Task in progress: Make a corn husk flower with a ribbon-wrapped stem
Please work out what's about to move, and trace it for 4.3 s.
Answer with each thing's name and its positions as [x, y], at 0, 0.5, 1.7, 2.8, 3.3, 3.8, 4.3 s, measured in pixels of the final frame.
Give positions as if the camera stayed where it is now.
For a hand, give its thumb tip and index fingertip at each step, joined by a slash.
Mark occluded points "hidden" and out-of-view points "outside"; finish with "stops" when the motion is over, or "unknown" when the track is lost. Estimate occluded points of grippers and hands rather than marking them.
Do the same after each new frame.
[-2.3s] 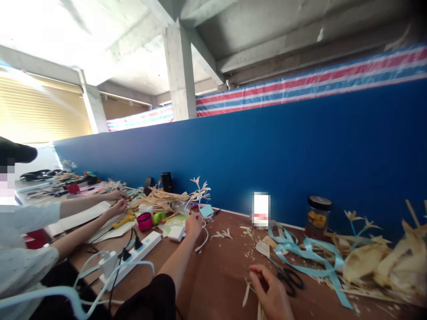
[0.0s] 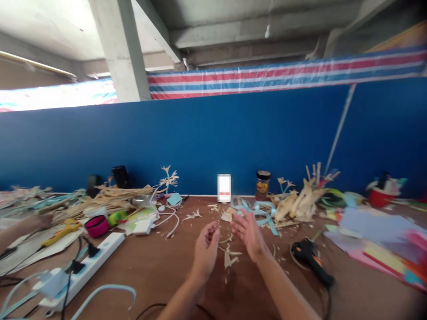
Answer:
thin corn husk strip: hidden hidden [224, 242] [224, 242] [224, 242] [226, 232] [226, 225]
left hand: [219, 232]/[217, 223] [244, 273]/[250, 261] outside [204, 270]/[211, 253] [219, 240]/[221, 242] [225, 233]/[229, 233] [225, 225]/[229, 223]
right hand: [253, 213]/[241, 210] [295, 258]/[237, 247] outside/[289, 312] [350, 232]/[355, 225] [272, 233]/[267, 223] [231, 241]/[229, 233] [229, 230]/[225, 234]

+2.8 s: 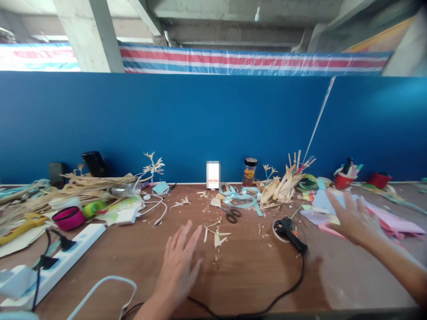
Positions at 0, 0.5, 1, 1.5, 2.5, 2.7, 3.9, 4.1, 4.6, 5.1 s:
thin corn husk strip: [213, 225] [213, 225] [217, 215] [216, 209] [216, 216] [216, 215] [220, 223] [220, 223] [219, 222] [218, 219]
left hand: [196, 251]/[203, 235] [209, 223]/[211, 225] [216, 216]/[219, 216] [216, 208]/[219, 207] [216, 213]/[218, 211] [216, 213]/[218, 211] [221, 217]/[223, 222] [221, 216]/[223, 223] [219, 215]/[222, 217] [218, 219]/[221, 216]
right hand: [323, 207]/[328, 202] [260, 213]/[255, 204] [221, 223]/[220, 216] [220, 213]/[216, 217] [220, 217]/[218, 221] [219, 217]/[218, 221] [227, 215]/[225, 215] [228, 213]/[225, 213] [226, 212]/[222, 214] [221, 219]/[219, 220]

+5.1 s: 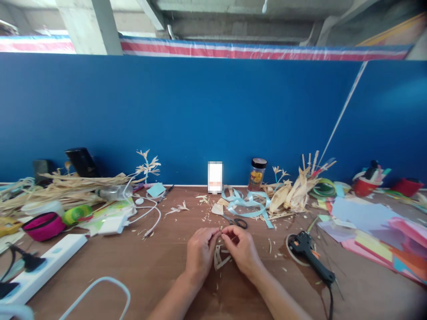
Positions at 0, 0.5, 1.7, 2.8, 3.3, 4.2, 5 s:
left hand: [221, 235]/[224, 231] [220, 235]/[225, 232] [220, 230]/[221, 230] [219, 232]/[222, 234] [223, 232]/[225, 238] [222, 232]/[222, 229] [226, 235]/[228, 240]
right hand: [224, 235]/[221, 236] [226, 234]/[223, 236] [223, 235]/[221, 236] [231, 231]/[227, 230] [231, 230]/[228, 230] [227, 233]/[225, 232] [232, 229]/[226, 227]

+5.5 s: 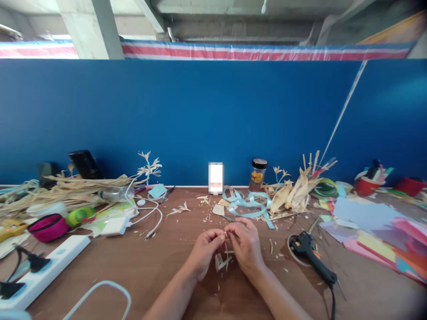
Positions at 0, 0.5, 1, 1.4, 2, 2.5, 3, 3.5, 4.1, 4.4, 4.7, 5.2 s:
black-handled scissors: [230, 220] [230, 220] [230, 220] [230, 220] [230, 220] [230, 220] [230, 220] [223, 235] [216, 230] [223, 232] [222, 241] [224, 242]
thin corn husk strip: [225, 239] [226, 240] [221, 234] [222, 235] [218, 234] [217, 234] [214, 237] [206, 220] [206, 217] [206, 216] [207, 219] [212, 223]
left hand: [226, 235]/[226, 240] [225, 234]/[226, 238] [222, 233]/[222, 228] [223, 233]/[225, 233] [218, 230]/[217, 229] [218, 229]/[218, 231] [214, 225]/[217, 226] [208, 223]/[209, 220] [208, 223]/[208, 223] [207, 222]/[208, 224] [208, 223]/[209, 226] [212, 226]/[213, 229]
right hand: [232, 231]/[226, 232] [231, 230]/[227, 233] [227, 234]/[223, 233] [226, 233]/[230, 233] [221, 237]/[218, 247] [220, 238]/[219, 251] [228, 230]/[225, 233] [240, 233]/[236, 226] [229, 231]/[226, 217] [229, 237]/[228, 223] [229, 250]/[225, 236] [229, 249]/[224, 241]

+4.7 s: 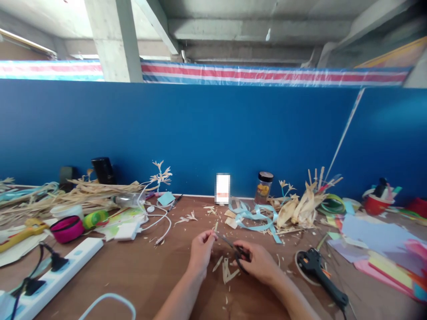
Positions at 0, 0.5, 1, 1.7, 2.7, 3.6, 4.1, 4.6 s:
black-handled scissors: [234, 250] [235, 251] [235, 253] [234, 251] [236, 252] [256, 240] [261, 239] [261, 239]
left hand: [217, 233]/[218, 236] [221, 237]/[222, 239] [221, 237]/[222, 240] [221, 237]/[222, 241] [222, 238]/[223, 241] [218, 233]/[218, 233] [219, 227]/[220, 227] unknown
right hand: [237, 262]/[233, 248] [238, 261]/[233, 252] [236, 262]/[233, 252] [237, 262]/[233, 255] [235, 263]/[235, 260] [263, 241]/[262, 235] [245, 242]/[241, 242] [240, 242]/[237, 243]

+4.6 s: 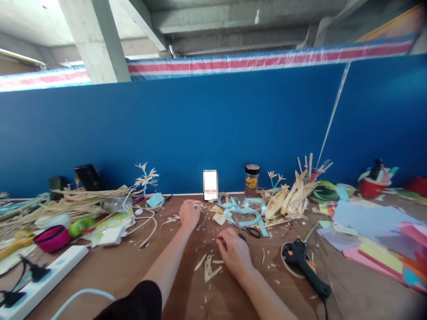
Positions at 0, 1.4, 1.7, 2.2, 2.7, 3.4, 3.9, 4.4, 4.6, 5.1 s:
narrow corn husk piece: [200, 262] [200, 262] [200, 262] [200, 262] [200, 262] [200, 262] [200, 262] [203, 259] [205, 257] [204, 253]
right hand: [222, 240]/[219, 241] [217, 240]/[215, 244] [214, 238]/[215, 246] [212, 242]/[212, 252] [221, 234]/[218, 237] [208, 233]/[207, 230] [205, 245]/[203, 244] [208, 252]/[207, 253] [212, 248]/[210, 249] [214, 249]/[212, 251]

